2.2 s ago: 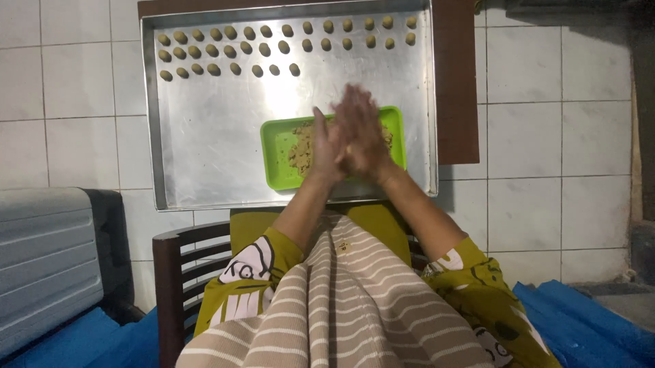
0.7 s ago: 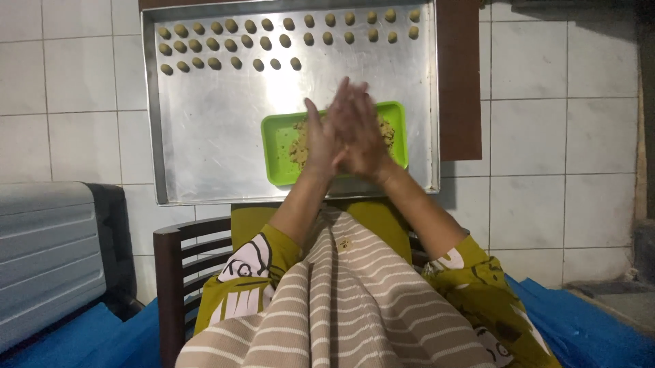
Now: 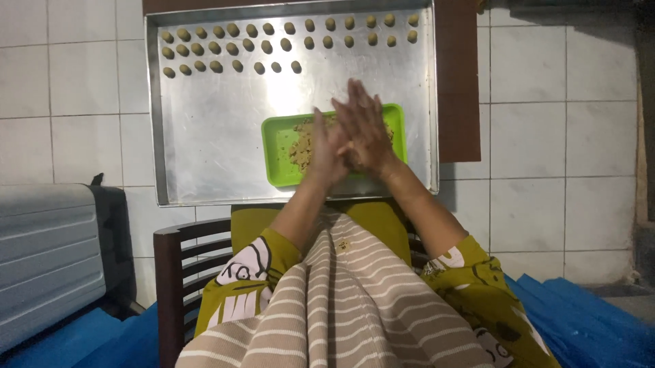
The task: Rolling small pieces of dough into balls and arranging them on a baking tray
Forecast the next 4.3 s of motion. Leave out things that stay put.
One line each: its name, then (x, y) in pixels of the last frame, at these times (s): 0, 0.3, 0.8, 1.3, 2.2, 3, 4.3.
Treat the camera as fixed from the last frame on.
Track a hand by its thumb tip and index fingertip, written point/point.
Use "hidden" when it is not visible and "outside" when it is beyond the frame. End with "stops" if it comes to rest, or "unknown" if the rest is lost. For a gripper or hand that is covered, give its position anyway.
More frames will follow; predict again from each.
small oval dough ball: hidden hidden (337, 138) (341, 130) hidden (316, 68) (316, 68)
left hand: (310, 92)/(357, 90) (322, 117)/(377, 115) (300, 118)/(340, 109) (341, 130)/(342, 131) (312, 68)/(311, 66) (307, 67)/(310, 54) (328, 153)/(323, 143)
right hand: (333, 158)/(325, 101) (335, 146)/(340, 90) (329, 150)/(331, 128) (338, 139)/(339, 120) (353, 128)/(358, 119) (350, 132)/(355, 123) (351, 144)/(361, 127)

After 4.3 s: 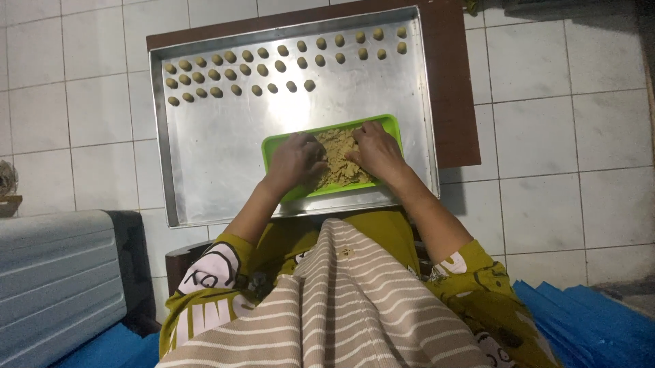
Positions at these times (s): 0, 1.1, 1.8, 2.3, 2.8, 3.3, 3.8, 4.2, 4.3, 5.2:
small oval dough ball: hidden (349, 135) (336, 135) (341, 142) (336, 143) (331, 144) (327, 145) (334, 144) (340, 143) hidden
left hand: (325, 165)/(320, 156) (351, 134)/(351, 131) (333, 132)/(340, 133) (334, 135)/(336, 131) (334, 130)/(354, 121) (318, 139)/(321, 135) (331, 147)/(329, 134) (336, 146)/(338, 135) (336, 140)/(343, 132) (321, 129)/(337, 119)
right hand: (347, 155)/(356, 137) (348, 138)/(348, 130) (340, 138)/(338, 130) (338, 134)/(340, 130) (320, 162)/(312, 116) (350, 150)/(354, 144) (356, 144)/(359, 148) (356, 133)/(353, 132) (342, 137)/(343, 134) (332, 144)/(331, 138)

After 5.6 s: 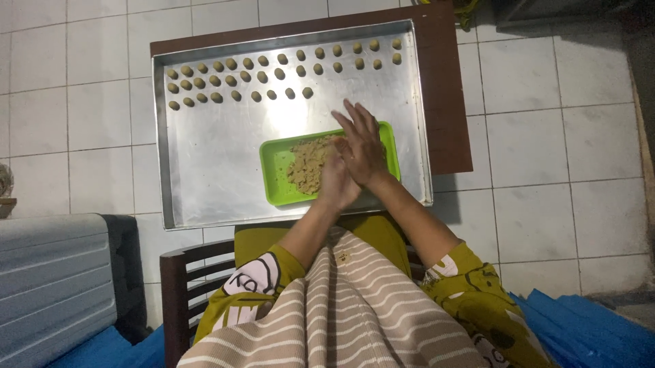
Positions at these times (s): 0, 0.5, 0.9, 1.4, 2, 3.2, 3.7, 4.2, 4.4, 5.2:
left hand: (333, 135)/(366, 126) (299, 120)/(335, 100) (302, 135)/(339, 127) (312, 177)/(339, 127) (294, 113)/(338, 111) (292, 127)/(334, 98) (371, 153)/(352, 121) (316, 130)/(365, 131) (309, 137)/(341, 107) (330, 132)/(355, 120)
right hand: (334, 137)/(333, 111) (329, 157)/(326, 109) (300, 171)/(304, 125) (310, 172)/(308, 122) (320, 178)/(318, 117) (317, 188)/(318, 114) (319, 191)/(316, 122) (330, 172)/(325, 112) (315, 206)/(295, 146) (319, 186)/(314, 125)

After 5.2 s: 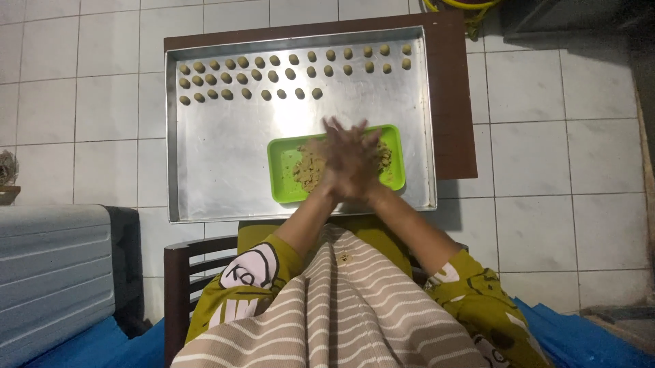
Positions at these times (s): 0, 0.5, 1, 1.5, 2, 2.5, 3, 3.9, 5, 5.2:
small oval dough ball: hidden hidden hidden hidden (336, 148) (343, 149) (340, 126) (336, 91) (335, 89) (331, 92)
left hand: (339, 133)/(364, 123) (334, 127)/(378, 131) (311, 122)/(354, 108) (324, 122)/(361, 125) (302, 131)/(343, 127) (341, 144)/(345, 143) (338, 133)/(336, 134) (339, 97)/(332, 87) (322, 90)/(322, 79) (330, 93)/(333, 87)
right hand: (326, 186)/(323, 126) (338, 173)/(336, 115) (313, 189)/(328, 125) (318, 179)/(316, 132) (332, 162)/(332, 136) (337, 156)/(339, 139) (343, 146)/(345, 128) (351, 139)/(353, 132) stops

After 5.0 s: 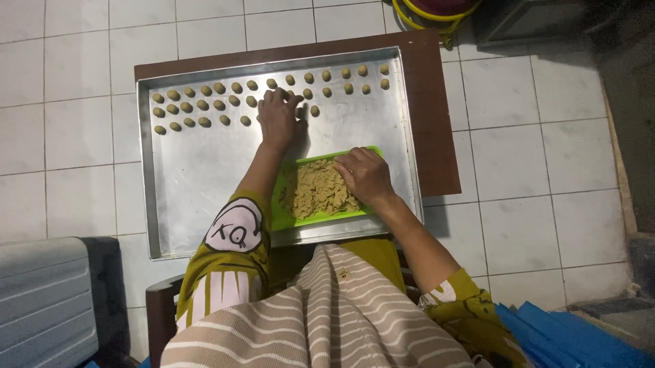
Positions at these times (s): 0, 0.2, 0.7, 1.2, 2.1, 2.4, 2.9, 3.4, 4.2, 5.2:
small piece of dough: hidden hidden hidden hidden hidden (330, 177) (316, 186) (308, 189) hidden hidden
left hand: (301, 112)/(301, 101) (310, 115)/(312, 109) (305, 153)/(303, 134) (313, 194)/(313, 181) (322, 184)/(324, 175) (301, 166)/(319, 161) (303, 163)/(322, 160) (291, 164)/(318, 157) (295, 160)/(328, 152) (300, 167)/(329, 156)
right hand: (335, 164)/(337, 161) (335, 162)/(338, 159) (340, 177)/(342, 168) (343, 182)/(346, 182) (348, 177)/(346, 174) (336, 171)/(330, 169) (319, 179)/(316, 174) (341, 177)/(339, 175) (309, 184)/(308, 178) (308, 187)/(311, 140)

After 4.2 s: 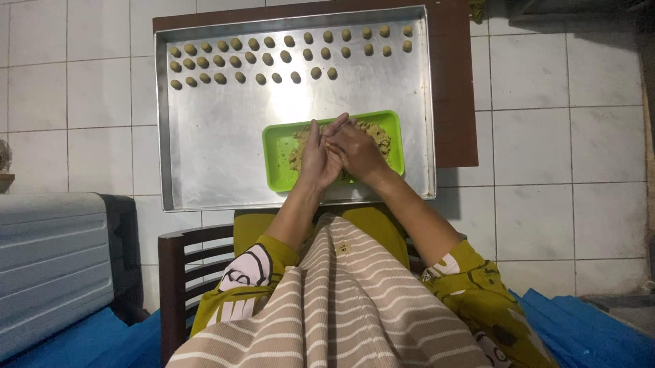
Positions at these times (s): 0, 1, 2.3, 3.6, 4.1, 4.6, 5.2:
left hand: (313, 118)/(346, 113) (318, 120)/(349, 110) (337, 174)/(349, 115) (325, 123)/(369, 102) (306, 103)/(353, 82) (311, 106)/(363, 100) (311, 103)/(362, 94)
right hand: (325, 145)/(325, 139) (325, 144)/(331, 95) (316, 132)/(328, 99) (353, 152)/(351, 85) (332, 176)/(334, 103) (315, 190)/(314, 121) (328, 169)/(333, 102)

